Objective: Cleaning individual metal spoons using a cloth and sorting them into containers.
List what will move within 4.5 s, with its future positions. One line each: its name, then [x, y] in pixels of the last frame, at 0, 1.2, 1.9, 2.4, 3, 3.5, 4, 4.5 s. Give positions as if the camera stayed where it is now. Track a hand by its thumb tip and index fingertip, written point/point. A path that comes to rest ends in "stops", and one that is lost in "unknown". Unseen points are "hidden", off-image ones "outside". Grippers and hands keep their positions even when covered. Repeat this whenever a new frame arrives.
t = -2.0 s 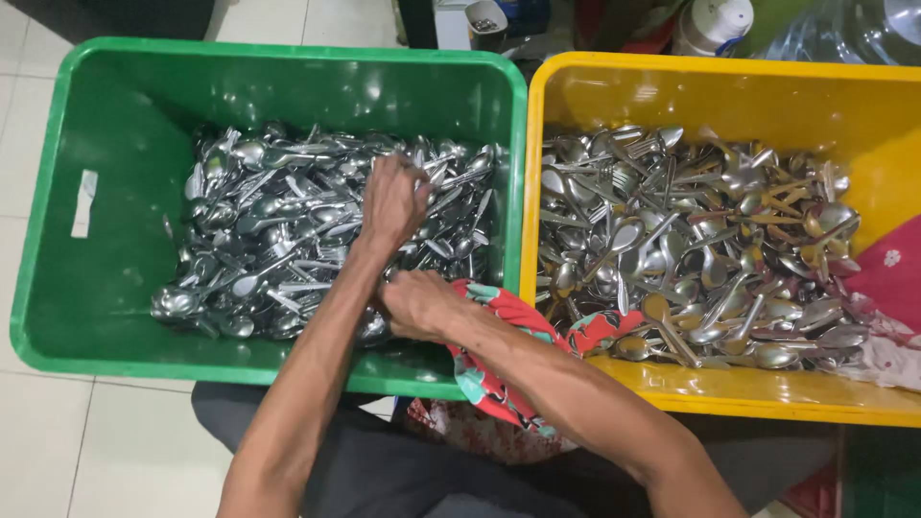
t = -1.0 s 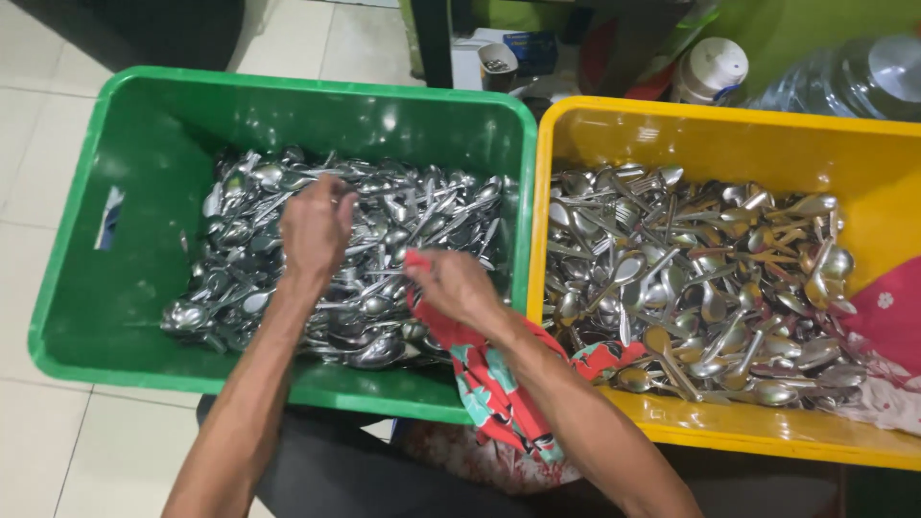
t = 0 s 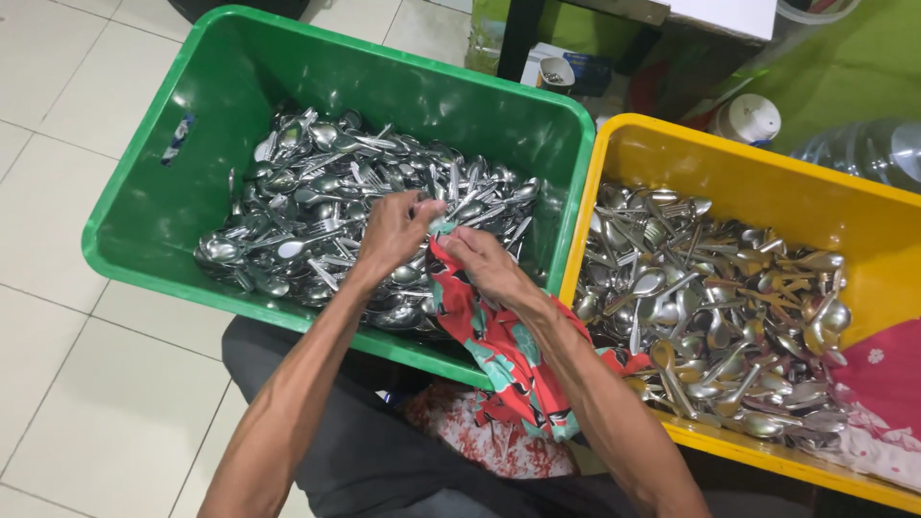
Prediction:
red and teal patterned cloth: [507, 345] [508, 343] [531, 360] [526, 363] [535, 369] [534, 367] [539, 369] [517, 348]
metal spoon: [437, 223] [436, 157] [443, 229] [458, 234] [438, 239] [434, 271] [434, 262] [439, 248]
left hand: [441, 205]/[426, 230] [453, 258]/[458, 282] [423, 252]/[447, 260] [434, 270]/[452, 287] [423, 278]/[442, 286] [426, 288]/[435, 298] [419, 282]/[432, 285] [429, 269]/[441, 268]
right hand: [442, 244]/[450, 261] [480, 223]/[479, 244] [460, 226]/[465, 214] [455, 239]/[461, 243] [435, 253]/[433, 237] [438, 252]/[432, 243] [450, 241]/[448, 233] [468, 223]/[451, 255]

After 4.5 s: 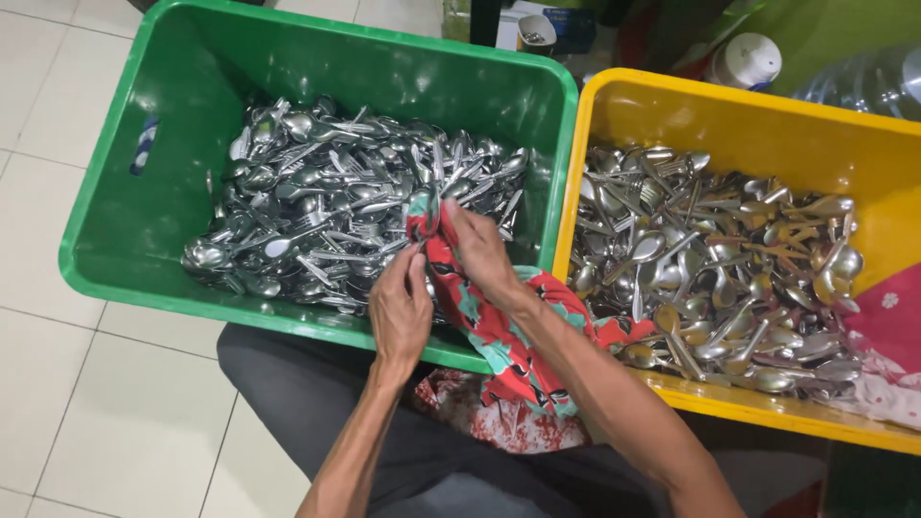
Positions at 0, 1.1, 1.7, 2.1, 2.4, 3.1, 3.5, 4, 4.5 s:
red and teal patterned cloth: [511, 328] [531, 335] [505, 339] [508, 341] [515, 345] [530, 350] [531, 337] [516, 354] [518, 344]
metal spoon: [422, 233] [384, 233] [409, 220] [366, 229] [358, 184] [413, 246] [376, 208] [685, 280] hidden
left hand: [413, 256]/[426, 254] [355, 185]/[381, 183] [390, 189]/[412, 198] [324, 173]/[342, 170] [364, 208]/[385, 197] [403, 272]/[410, 266] [373, 262]/[379, 232] [481, 195]/[475, 192] [453, 211]/[447, 187]
right hand: [449, 205]/[435, 239] [402, 263]/[396, 265] [414, 249]/[411, 260] [406, 270]/[416, 285] [435, 245]/[424, 253] [417, 222]/[427, 221] [434, 286]/[429, 261] [429, 270]/[438, 266] [433, 282]/[443, 280]

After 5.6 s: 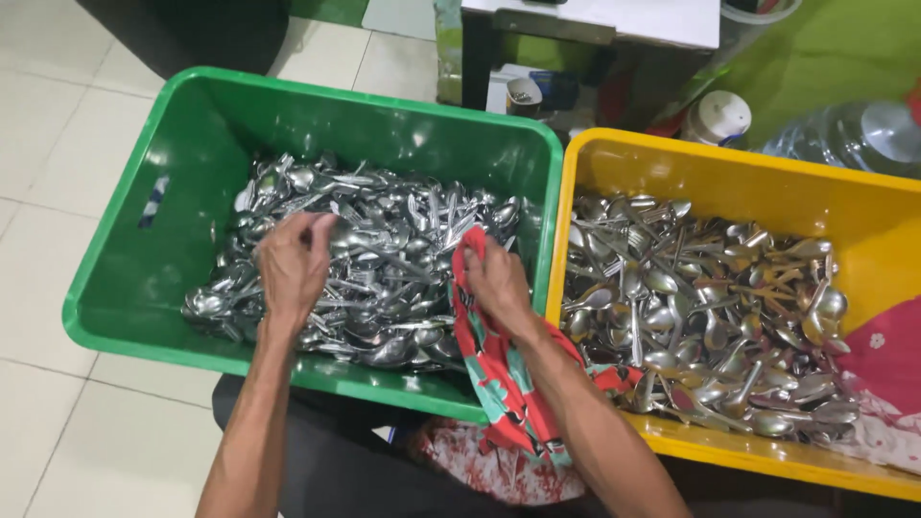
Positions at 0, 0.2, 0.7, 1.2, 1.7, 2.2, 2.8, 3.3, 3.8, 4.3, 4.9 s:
red and teal patterned cloth: [511, 367] [502, 357] [501, 372] [503, 377] [503, 360] [504, 374] [519, 374] [523, 377] [536, 380] [527, 379] [516, 362]
metal spoon: [367, 248] [421, 284] [416, 256] [402, 252] [441, 207] [397, 237] [412, 262] [428, 291] [416, 274] [415, 284] [438, 282]
left hand: [334, 216]/[333, 233] [387, 240]/[377, 263] [407, 233]/[402, 253] [400, 228]/[391, 249] [466, 298]/[464, 310] [411, 237]/[437, 239] [404, 291]/[425, 289] [421, 308]/[439, 316] [409, 304]/[422, 310] [417, 311]/[428, 318] [414, 308]/[428, 302]
right hand: [466, 256]/[473, 262] [438, 258]/[441, 261] [425, 273]/[423, 263] [424, 291]/[422, 281] [456, 246]/[454, 238] [420, 279]/[418, 270] [440, 258]/[437, 248] [433, 271]/[438, 268] [421, 280]/[413, 258] [425, 271]/[415, 261] [469, 237]/[462, 245]

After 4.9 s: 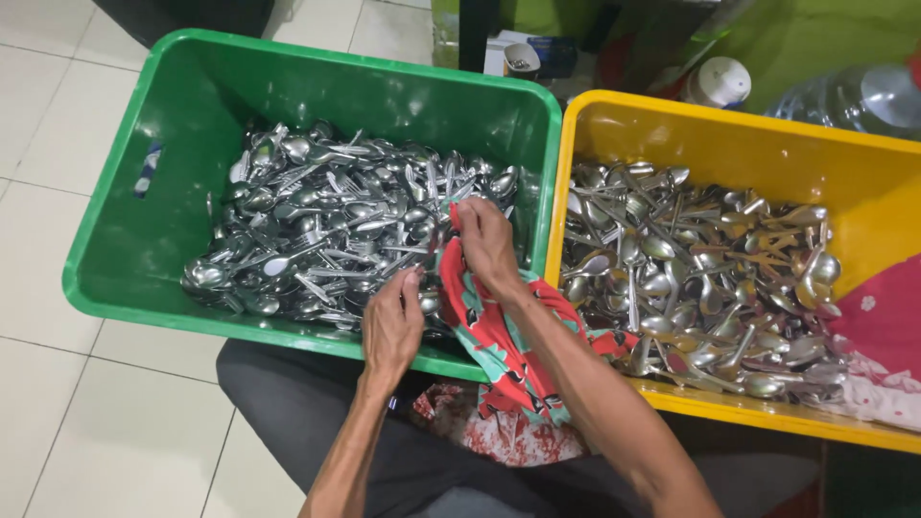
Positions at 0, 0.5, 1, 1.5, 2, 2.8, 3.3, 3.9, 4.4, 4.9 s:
red and teal patterned cloth: [511, 331] [512, 334] [531, 340] [501, 325] [521, 332] [506, 345] [502, 346] [530, 342] [506, 349] [515, 350]
metal spoon: [432, 252] [409, 242] [407, 237] [406, 237] [438, 242] [405, 240] [324, 234] [357, 239] [387, 243] [365, 223]
left hand: [409, 278]/[423, 273] [405, 275]/[418, 273] [400, 274]/[410, 274] [401, 268]/[416, 267] [431, 274]/[445, 272] [399, 216]/[420, 232] [284, 199]/[322, 195] [380, 205]/[410, 199] [344, 194]/[373, 205] [365, 227]/[386, 219]
right hand: [463, 207]/[455, 216] [444, 209]/[444, 228] [412, 263]/[407, 258] [471, 212]/[460, 212] [433, 201]/[439, 227] [403, 258]/[403, 263] [406, 263]/[401, 278] [403, 269]/[389, 262] [401, 284]/[404, 260] [418, 263]/[413, 254]

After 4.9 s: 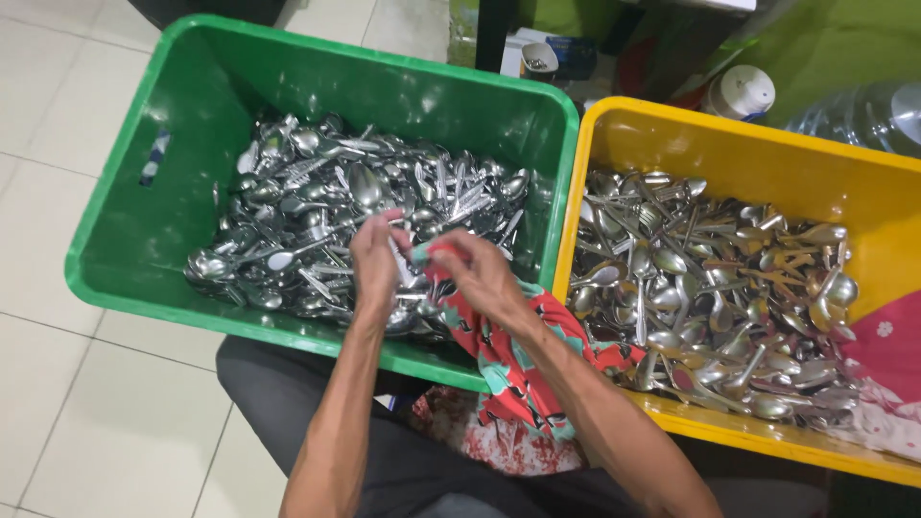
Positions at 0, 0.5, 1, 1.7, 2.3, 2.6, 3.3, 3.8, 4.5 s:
red and teal patterned cloth: [525, 353] [532, 352] [532, 345] [519, 353] [534, 351] [532, 354] [499, 321] [492, 316] [497, 321]
metal spoon: [380, 216] [439, 235] [437, 228] [340, 257] hidden hidden hidden hidden hidden
metal spoon: hidden hidden hidden hidden hidden hidden [365, 187] [387, 189] [387, 187]
left hand: [379, 220]/[401, 213] [425, 265]/[439, 261] [432, 259]/[446, 273] [293, 222]/[311, 215] [454, 157]/[456, 144] [407, 174]/[411, 168] [352, 222]/[368, 225] [379, 238]/[397, 248] [382, 230]/[412, 238]
right hand: [431, 260]/[426, 250] [481, 205]/[472, 196] [432, 235]/[429, 222] [405, 310]/[419, 322] [438, 330]/[440, 323] [431, 324]/[429, 298] [452, 210]/[454, 215] [479, 226]/[473, 214] [443, 244]/[455, 242]

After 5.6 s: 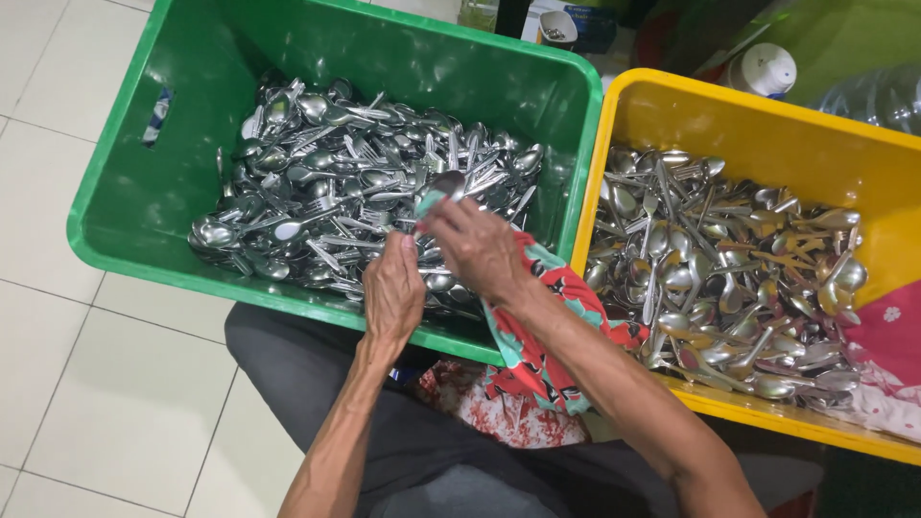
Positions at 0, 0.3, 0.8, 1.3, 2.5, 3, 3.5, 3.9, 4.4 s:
red and teal patterned cloth: [544, 328] [547, 329] [541, 329] [543, 328] [519, 318] [524, 317] [553, 332] [537, 346] [523, 339]
metal spoon: [432, 204] [432, 208] [428, 211] [435, 226] [449, 210] [471, 227] [449, 200] [454, 207] [433, 212]
left hand: [405, 239]/[417, 254] [406, 240]/[414, 253] [408, 242]/[414, 259] [410, 245]/[423, 265] [428, 249]/[440, 275] [451, 257]/[443, 281] [452, 244]/[463, 236] [460, 251]/[472, 269] [423, 175]/[454, 182]
right hand: [436, 224]/[432, 226] [434, 220]/[430, 227] [448, 214]/[438, 212] [466, 193]/[467, 199] [453, 210]/[445, 182] [497, 192]/[480, 157] [462, 204]/[460, 168] [437, 216]/[438, 204] [432, 230]/[442, 254]

